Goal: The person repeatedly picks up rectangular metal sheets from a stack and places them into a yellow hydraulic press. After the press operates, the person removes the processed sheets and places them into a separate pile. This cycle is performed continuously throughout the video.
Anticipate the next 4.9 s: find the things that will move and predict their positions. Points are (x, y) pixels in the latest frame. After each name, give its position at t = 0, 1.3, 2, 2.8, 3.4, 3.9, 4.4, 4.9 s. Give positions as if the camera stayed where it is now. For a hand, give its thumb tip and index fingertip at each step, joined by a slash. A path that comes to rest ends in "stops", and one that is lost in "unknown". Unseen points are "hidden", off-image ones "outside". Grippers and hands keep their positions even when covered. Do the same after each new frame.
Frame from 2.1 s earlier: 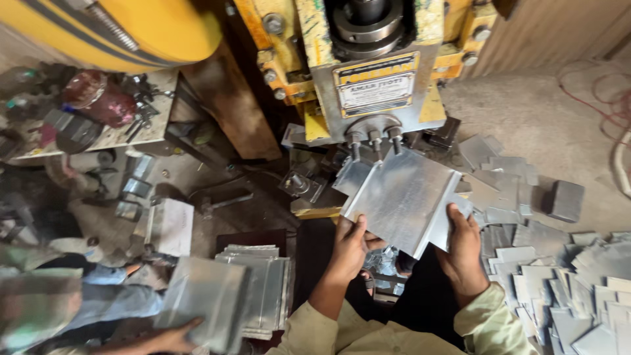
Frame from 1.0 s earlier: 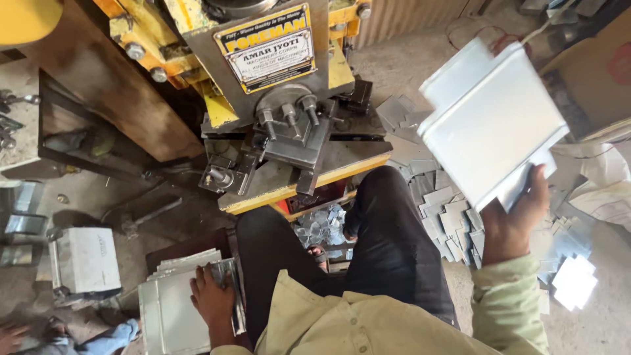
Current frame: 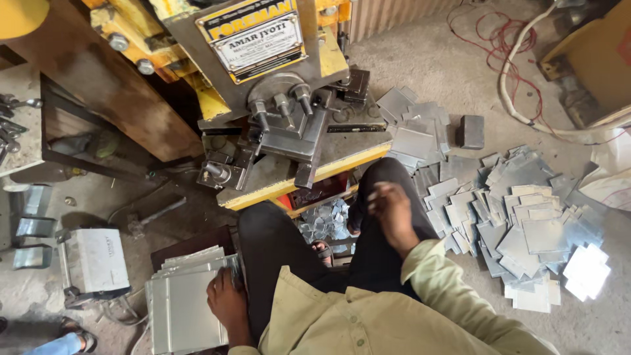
ribbed metal sheet: (187, 310) (187, 310) (187, 310) (187, 310) (178, 307) (187, 302) (188, 296) (184, 296)
left hand: (235, 280)/(227, 267) (211, 273)/(192, 272) (191, 278)/(157, 291) (242, 273)/(214, 264) (211, 264)/(188, 259) (164, 301)/(137, 320) (179, 270)/(144, 274) (240, 272)/(221, 253)
right hand: (386, 189)/(379, 189) (365, 196)/(357, 199) (365, 193)/(358, 196) (287, 233)/(280, 233) (246, 264)/(243, 259) (246, 264)/(243, 259) (245, 261)/(243, 256) (243, 256)/(241, 253)

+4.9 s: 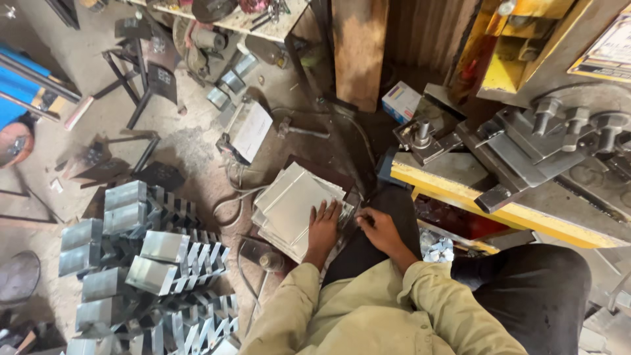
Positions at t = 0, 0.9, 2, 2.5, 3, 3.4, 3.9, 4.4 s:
ribbed metal sheet: (300, 208) (291, 227) (331, 209) (500, 251) (506, 227) (551, 218) (586, 217) (512, 261)
left hand: (338, 227)/(339, 202) (340, 235)/(340, 222) (263, 196)/(260, 189) (373, 217)/(371, 213) (407, 240)/(401, 228) (452, 263)/(476, 231) (440, 197)/(444, 179) (419, 180)/(429, 179)
right hand: (358, 220)/(357, 216) (356, 226)/(355, 222) (382, 237)/(372, 226) (490, 280)/(498, 265) (491, 252)/(510, 242) (520, 238)/(526, 223) (528, 239)/(527, 226) (517, 271)/(512, 254)

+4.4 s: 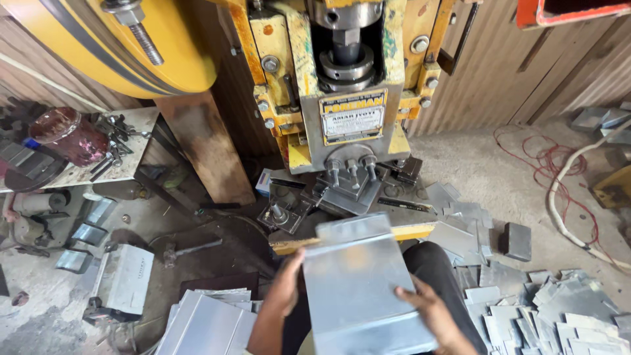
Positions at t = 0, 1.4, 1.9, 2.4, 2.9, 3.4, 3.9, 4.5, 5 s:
ribbed metal sheet: (363, 288) (383, 236) (372, 261) (357, 249) (360, 232) (363, 278) (373, 247) (374, 232) (373, 234)
left hand: (300, 251)/(310, 245) (329, 244)/(341, 243) (312, 275)/(312, 257) (321, 288)/(330, 272) (319, 264)/(326, 253) (299, 260)/(318, 255) (337, 268)/(338, 259) (332, 249)/(341, 249) (332, 250)/(340, 253)
right hand: (399, 285)/(395, 272) (418, 252)/(407, 244) (440, 239)/(410, 243) (392, 254)/(390, 241) (392, 231)/(391, 221) (395, 245)/(387, 242) (439, 267)/(416, 261) (420, 245)/(410, 243) (421, 249)/(414, 246)

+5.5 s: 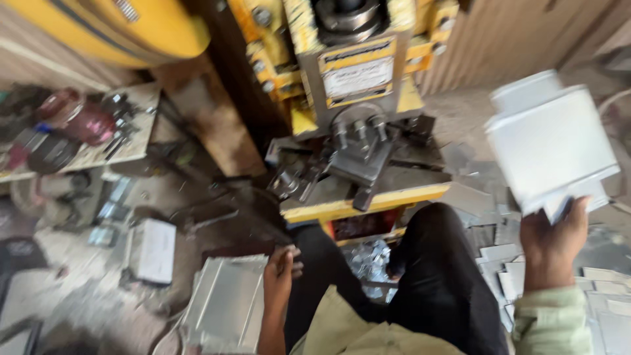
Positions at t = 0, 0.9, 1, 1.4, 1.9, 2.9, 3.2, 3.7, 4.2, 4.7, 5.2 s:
ribbed metal sheet: (550, 148) (498, 172) stops
ribbed metal sheet: (227, 304) (228, 291) (219, 278) (350, 234) (377, 191) (384, 209) (403, 216) (401, 190) (404, 180) (405, 215) (366, 209)
left hand: (289, 254)/(291, 248) (241, 282)/(236, 278) (188, 306)/(185, 298) (288, 253)/(294, 243) (291, 256)/(288, 252) (278, 222)/(286, 211) (338, 223)/(343, 218) (337, 210)/(341, 202) (343, 204)/(347, 203) (310, 207)/(333, 205) (342, 256)/(332, 234)
right hand: (585, 198)/(568, 178) (456, 209)/(451, 205) (444, 214)/(436, 211) (391, 282)/(383, 255) (407, 212)/(396, 205) (410, 213)/(400, 208) (459, 194)/(425, 200) (436, 216)/(428, 206) (443, 201)/(436, 193) (447, 208)/(443, 203) (416, 226)/(401, 210)

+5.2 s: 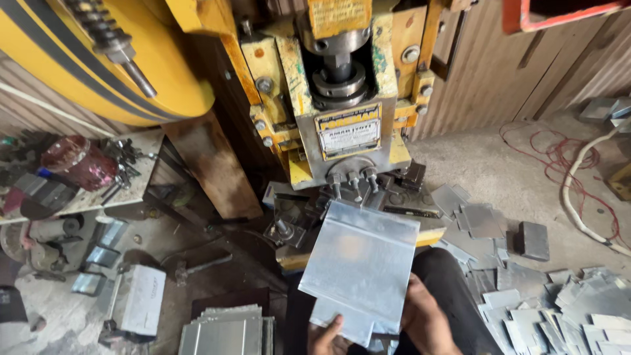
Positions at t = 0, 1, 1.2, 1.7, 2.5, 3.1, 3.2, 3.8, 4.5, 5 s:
ribbed metal sheet: (359, 269) (372, 246) (370, 294) (379, 254) (389, 240) (531, 198) (529, 201) (495, 227) stops
ribbed metal sheet: (223, 337) (223, 337) (223, 337) (223, 337) (223, 337) (223, 337) (223, 337) (246, 345) (360, 282) (367, 257)
left hand: (339, 316)/(328, 291) (317, 274)/(340, 266) (311, 281)/(325, 268) (344, 274)/(340, 266) (349, 263)/(344, 253) (269, 319)/(256, 310) (275, 326)/(254, 308) (244, 330)/(235, 313) (289, 301)/(288, 294) (298, 317)/(288, 301)
right hand: (410, 282)/(395, 265) (405, 263)/(404, 247) (417, 263)/(402, 258) (436, 267)/(420, 261) (434, 251)/(425, 247) (543, 247)/(529, 238) (504, 250)/(498, 251) (457, 271)/(452, 267) (387, 338)/(382, 311) (397, 278)/(390, 265)

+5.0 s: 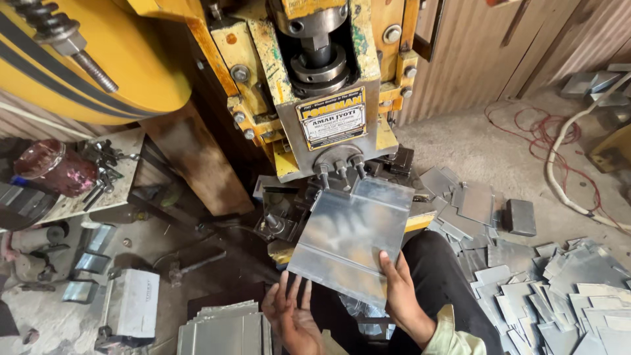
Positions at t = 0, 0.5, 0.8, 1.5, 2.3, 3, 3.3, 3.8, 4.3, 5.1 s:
ribbed metal sheet: (352, 240) (354, 234) (363, 257) (390, 244) (381, 226) (365, 245) (357, 236) (357, 229) (370, 267) (374, 227)
left hand: (286, 302)/(276, 286) (272, 294)/(263, 280) (280, 271)/(288, 258) (347, 270)/(342, 264) (328, 240)/(334, 236) (308, 280)/(317, 268) (329, 282)/(329, 266) (322, 270)/(323, 253) (289, 261)/(320, 251) (337, 250)/(332, 239)
right hand: (384, 257)/(378, 245) (385, 246)/(377, 232) (397, 263)/(393, 247) (439, 252)/(424, 246) (420, 227)/(413, 221) (455, 226)/(410, 227) (396, 251)/(385, 238) (388, 239)/(378, 230) (409, 245)/(398, 237) (421, 234)/(411, 226)

